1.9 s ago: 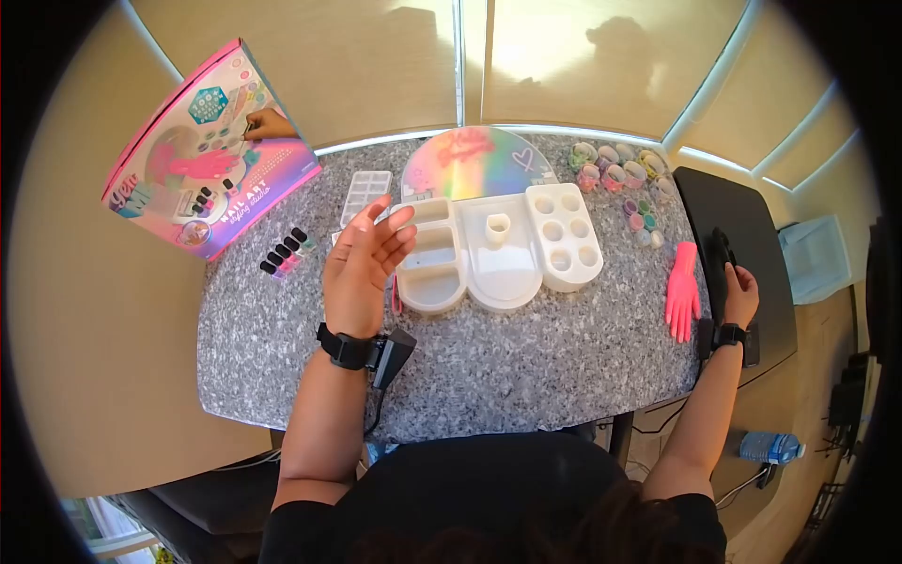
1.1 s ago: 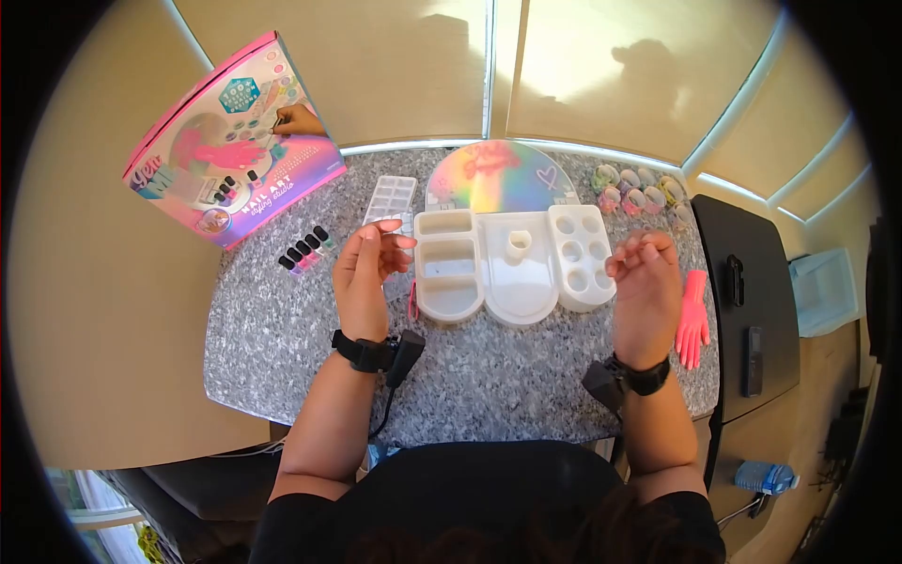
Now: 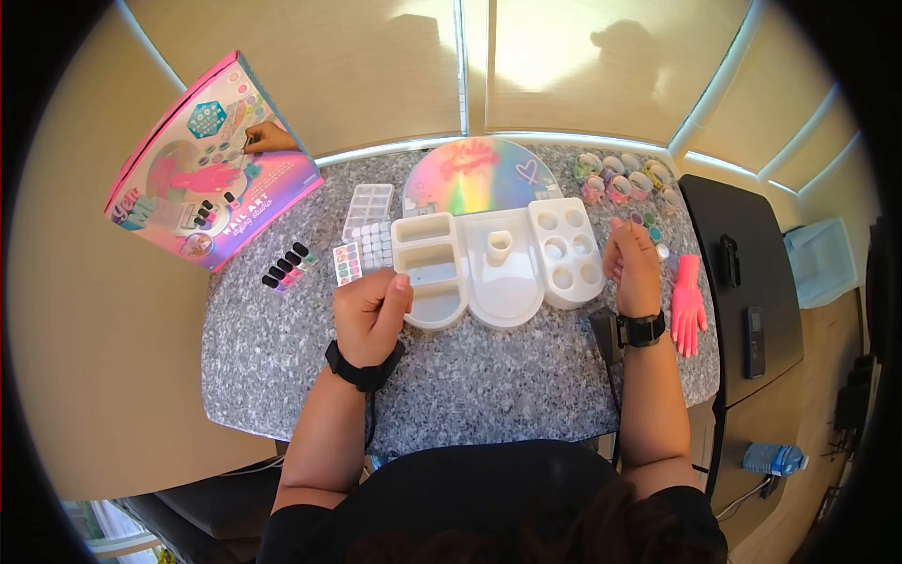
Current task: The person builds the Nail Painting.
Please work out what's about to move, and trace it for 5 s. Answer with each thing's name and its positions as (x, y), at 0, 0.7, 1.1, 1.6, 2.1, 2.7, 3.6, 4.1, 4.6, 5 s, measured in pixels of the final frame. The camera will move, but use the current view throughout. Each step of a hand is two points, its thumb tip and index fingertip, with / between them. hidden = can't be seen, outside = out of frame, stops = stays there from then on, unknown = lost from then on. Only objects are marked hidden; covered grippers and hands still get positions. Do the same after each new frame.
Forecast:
purple glitter pot: (636, 220) (635, 215) (562, 219) (552, 216) (559, 224) stops
green glitter pot: (650, 220) hidden hidden hidden (650, 212) (578, 218) (584, 220) stops
pink glitter pot: (641, 233) (641, 233) (641, 233) (641, 233) (641, 233) (620, 237) (567, 247) stops
teal glitter pot: (655, 234) (655, 234) (655, 234) (655, 234) (655, 234) (655, 234) (655, 234) (655, 234) (603, 237) (593, 244)
left hand: (403, 272)/(403, 304) (388, 251)/(420, 240) (437, 280)/(446, 244) (424, 290)/(428, 239) (416, 299)/(426, 248) (422, 299)/(430, 252) (421, 302)/(427, 252) (423, 302)/(427, 251) (425, 303)/(426, 251) (431, 292)/(423, 249)
right hand: (615, 219)/(620, 246) (635, 215)/(638, 207) (557, 227)/(553, 207) (549, 220)/(548, 203) (642, 217)/(649, 205) (579, 225)/(574, 212) (566, 252)/(562, 239) (634, 218)/(635, 207) (607, 246)/(605, 223) (597, 255)/(593, 231)

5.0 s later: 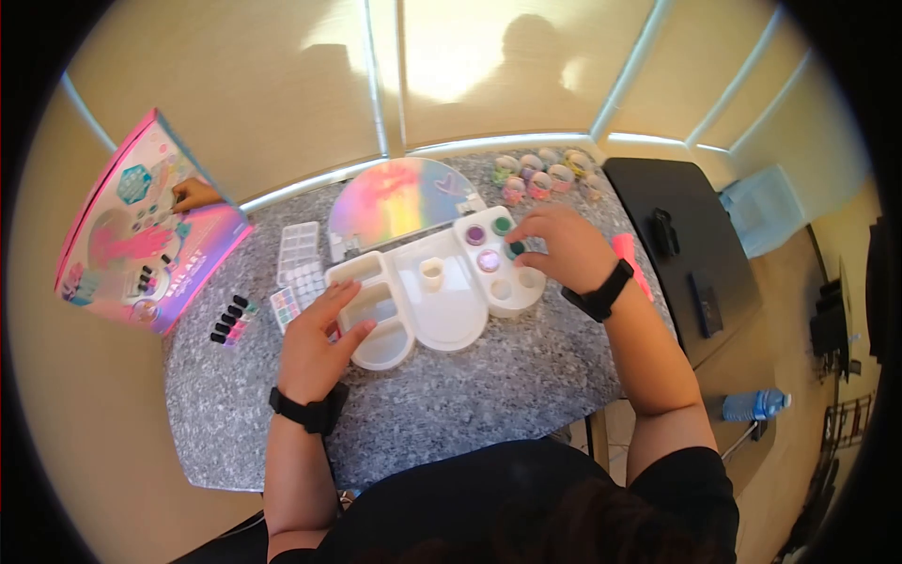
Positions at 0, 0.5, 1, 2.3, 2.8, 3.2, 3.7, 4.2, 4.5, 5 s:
silver glitter pot: (583, 238) (584, 237) (508, 282) (508, 294) stops
white glitter pot: (595, 238) (595, 238) (595, 238) (535, 275) (537, 284) (539, 286) hidden hidden hidden hidden
purple nail polish bottle: (221, 338) (221, 338) (221, 338) (221, 338) (221, 338) (220, 338) (317, 328) (360, 322) stops
left hand: (369, 323)/(354, 281) (363, 331)/(360, 284) (360, 330)/(361, 282) (361, 330)/(363, 282) (292, 297)/(279, 264) (223, 338)/(205, 331) (314, 330)/(304, 319) (364, 326)/(355, 307) (364, 320)/(341, 293) (236, 334)/(213, 324)
right hand: (526, 255)/(518, 233) (578, 245)/(575, 228) (510, 295)/(505, 275) (542, 283)/(534, 263) (544, 292)/(538, 273) (539, 305)/(537, 278) (524, 319)/(516, 286) stops

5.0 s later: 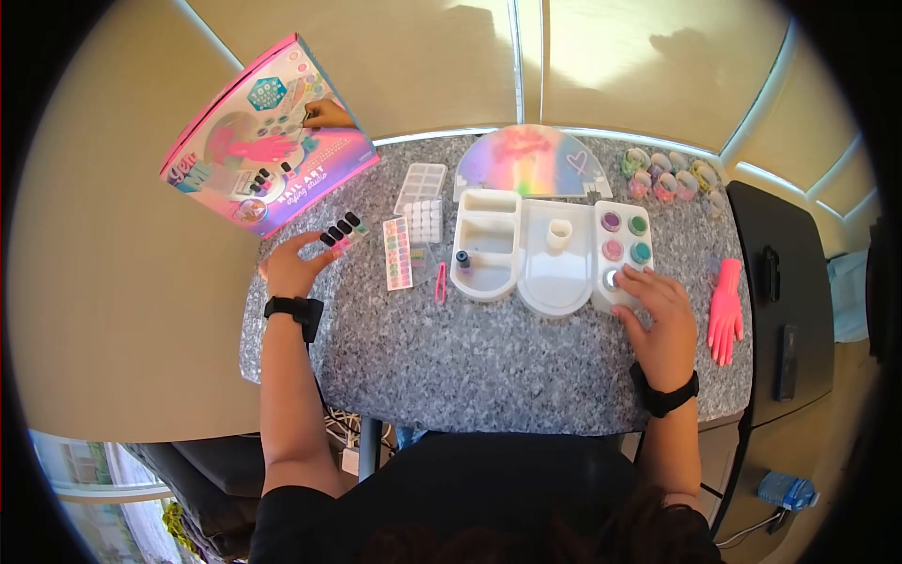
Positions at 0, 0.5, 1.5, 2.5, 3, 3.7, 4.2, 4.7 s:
pink nail polish bottle: (330, 241) (370, 251) (475, 260) stops
light pink nail polish bottle: (338, 235) (338, 235) (340, 235) (491, 268) stops
pale blue nail polish bottle: (347, 228) (347, 228) (347, 228) (347, 228) (347, 228) (423, 249) (502, 261) (490, 275)
left hand: (338, 251)/(318, 237) (378, 256)/(363, 244) (367, 245)/(347, 214) (494, 274)/(491, 264) (391, 216)/(365, 182) (425, 251)/(416, 234) (498, 273)/(496, 258) (376, 232)/(363, 201)

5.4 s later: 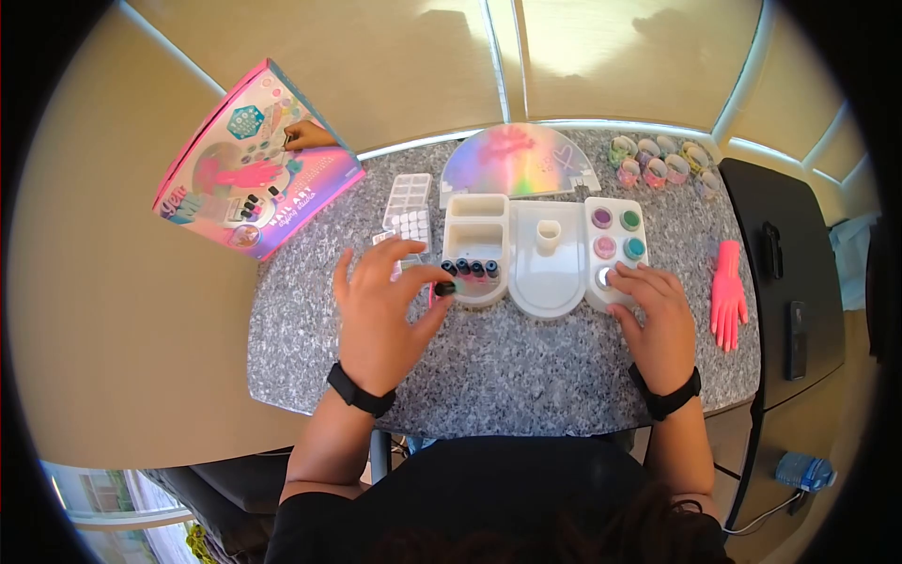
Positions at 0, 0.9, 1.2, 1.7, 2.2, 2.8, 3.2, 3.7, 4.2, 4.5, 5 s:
green nail polish bottle: (447, 288) (471, 284) (463, 298) stops
green nail sticker roll: (623, 149) (623, 149) (623, 149) (623, 149) (619, 151) (542, 367) (535, 389) stops
purple nail sticker roll: (647, 151) (647, 151) (647, 151) hidden hidden (562, 336) (557, 350) (534, 402) (529, 403) (536, 402) (556, 389)
left hand: (436, 293)/(435, 276) (460, 296)/(457, 275) (456, 308)/(449, 272) (430, 314)/(417, 279) (408, 333)/(390, 302) (501, 380)/(511, 356) (533, 376)/(545, 352) (509, 389)/(517, 381) (501, 409)/(498, 382) (513, 404)/(496, 359) (543, 389)/(552, 337)

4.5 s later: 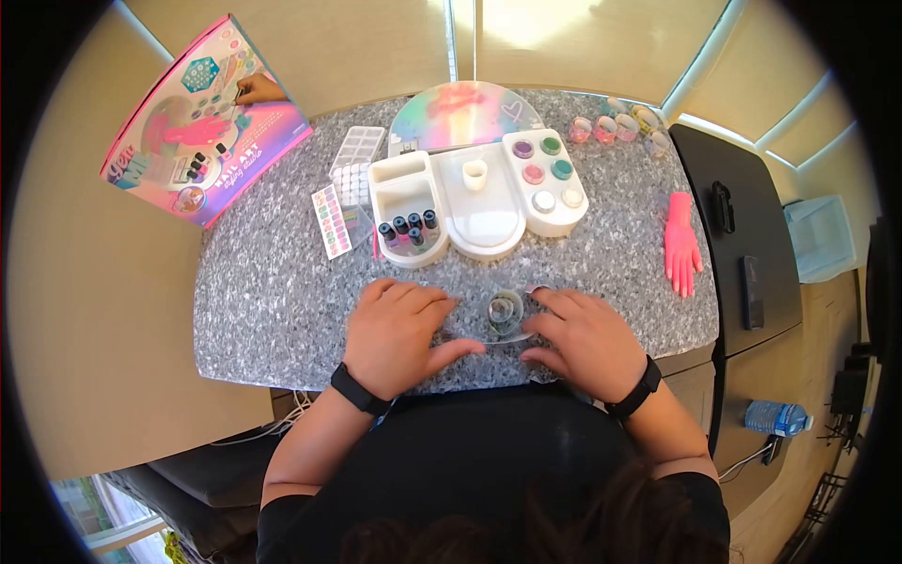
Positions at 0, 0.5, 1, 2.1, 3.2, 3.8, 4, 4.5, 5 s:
green nail sticker roll: (505, 309) (505, 309) (523, 308) (503, 308) stops
purple nail sticker roll: (500, 338) (521, 322) (523, 294) (506, 293) stops
blue nail sticker roll: (616, 107) (616, 107) (616, 107) (612, 109) (512, 337) (492, 327) (490, 328) (491, 318) (501, 326)
left hand: (474, 349)/(452, 301) (503, 331)/(509, 276) (507, 335)/(517, 310) (419, 318)/(419, 300) (463, 298)/(486, 291) (468, 350)/(474, 324) (468, 344)/(471, 324) (456, 319)/(453, 302) (453, 319)/(434, 319)
right hand: (531, 353)/(537, 329) (533, 338)/(533, 292) (531, 326)/(520, 267) (621, 96)/(626, 104) (533, 352)/(529, 343) (518, 348)/(513, 338) (519, 343)/(516, 334) (528, 328)/(536, 312) (544, 325)/(561, 324)

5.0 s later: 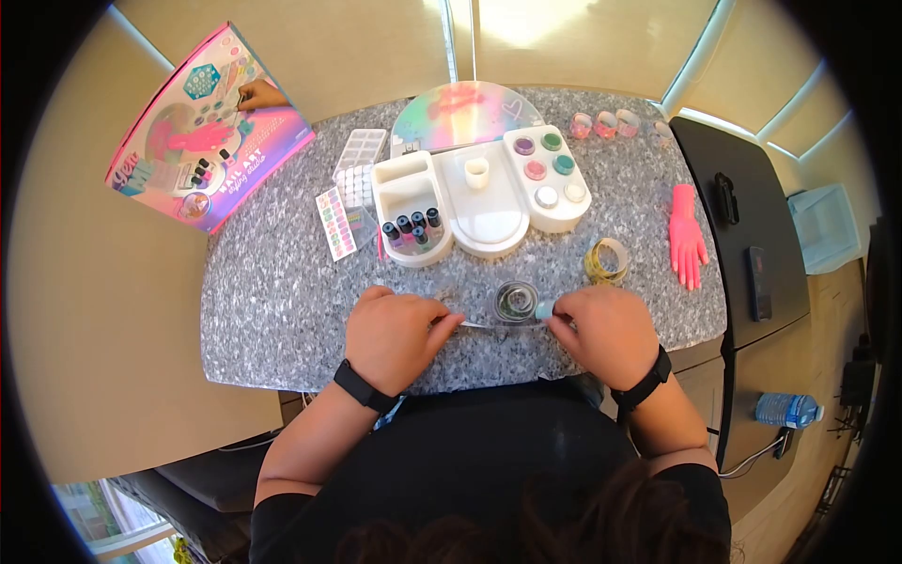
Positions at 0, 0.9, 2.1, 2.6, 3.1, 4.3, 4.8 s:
green nail sticker roll: (516, 302) (531, 290) (524, 285) (529, 296) (520, 292) stops
purple nail sticker roll: (516, 289) (533, 280) (529, 284) (531, 297) (514, 282) stops
blue nail sticker roll: (507, 323) (531, 318) (538, 290) (535, 310) (525, 325) (530, 268) (530, 268)
yellow nail sticker roll: (607, 261) (607, 261) (593, 259) (573, 251) (538, 253) (502, 315) (497, 303)
left hand: (459, 317)/(440, 318) (516, 301)/(497, 262) (516, 298)/(526, 266) (524, 298)/(529, 272) (497, 307)/(493, 291) (463, 306)/(478, 295) (456, 295)/(459, 269)
right hand: (551, 320)/(568, 319) (571, 283)/(569, 260) (562, 262)/(573, 248) (584, 278)/(582, 261) (530, 298)/(538, 257) (536, 317)/(534, 301) (545, 322)/(543, 305)

